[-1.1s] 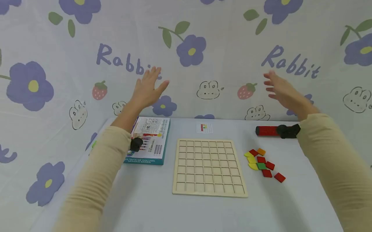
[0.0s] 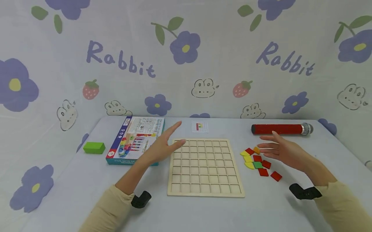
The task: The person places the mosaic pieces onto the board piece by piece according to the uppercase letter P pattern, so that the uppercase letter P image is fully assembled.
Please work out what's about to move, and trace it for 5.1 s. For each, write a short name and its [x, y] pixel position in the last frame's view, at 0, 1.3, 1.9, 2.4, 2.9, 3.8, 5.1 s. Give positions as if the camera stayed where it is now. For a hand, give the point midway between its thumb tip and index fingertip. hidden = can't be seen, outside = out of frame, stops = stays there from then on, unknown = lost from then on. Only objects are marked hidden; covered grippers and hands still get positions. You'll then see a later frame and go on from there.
yellow square mosaic tile: [250, 165] [250, 165] [250, 165] [250, 165] [251, 166] [248, 158] [235, 146]
left hand: [187, 130] [190, 154] stops
right hand: [261, 133] [243, 156] [244, 159] [244, 159] [244, 159] [244, 154] [231, 143]

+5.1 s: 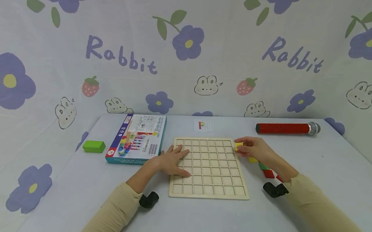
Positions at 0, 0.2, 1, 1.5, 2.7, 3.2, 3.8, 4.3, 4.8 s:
yellow square mosaic tile: [239, 146] [236, 145] [222, 146] [219, 146] [215, 150] stops
right hand: [235, 142] [233, 140] [222, 142] [219, 142] [215, 142] [227, 135] [252, 131] [259, 135] [255, 144]

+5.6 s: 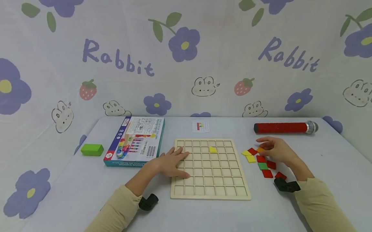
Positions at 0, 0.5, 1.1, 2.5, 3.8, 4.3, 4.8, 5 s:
orange square mosaic tile: [261, 150] [262, 150] [257, 142] [210, 148] [206, 150] stops
right hand: [254, 144] [254, 144] [253, 138] [212, 142] [209, 139] [217, 137] [233, 134] [239, 134]

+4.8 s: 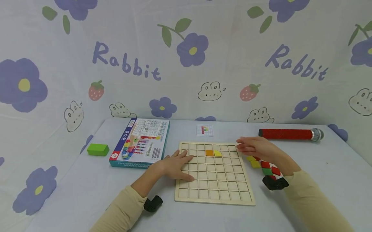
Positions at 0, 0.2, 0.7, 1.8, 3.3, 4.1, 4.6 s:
red square mosaic tile: [276, 171] [276, 171] [276, 171] [278, 170] [233, 152] [211, 151] [205, 151]
right hand: [237, 138] [243, 139] [260, 144] [267, 163] [232, 147] [213, 146] [206, 147]

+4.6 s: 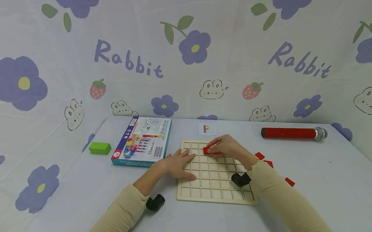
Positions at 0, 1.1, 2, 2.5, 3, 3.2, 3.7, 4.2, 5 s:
red square mosaic tile: [289, 182] [289, 182] [289, 182] [289, 182] [289, 182] [289, 182] [289, 183] [291, 178] [268, 164]
right hand: [209, 145] [208, 143] [245, 145] [262, 152] [273, 161] [275, 165] [278, 174] [281, 172] [263, 159]

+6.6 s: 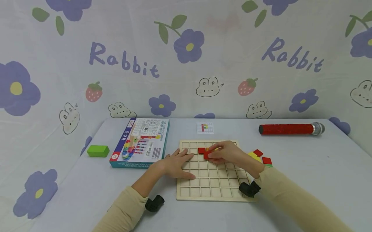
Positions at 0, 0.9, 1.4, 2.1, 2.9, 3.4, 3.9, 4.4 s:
right hand: [209, 149] [205, 150] [211, 147] [238, 143] [264, 150] [266, 155] [265, 159] [263, 168]

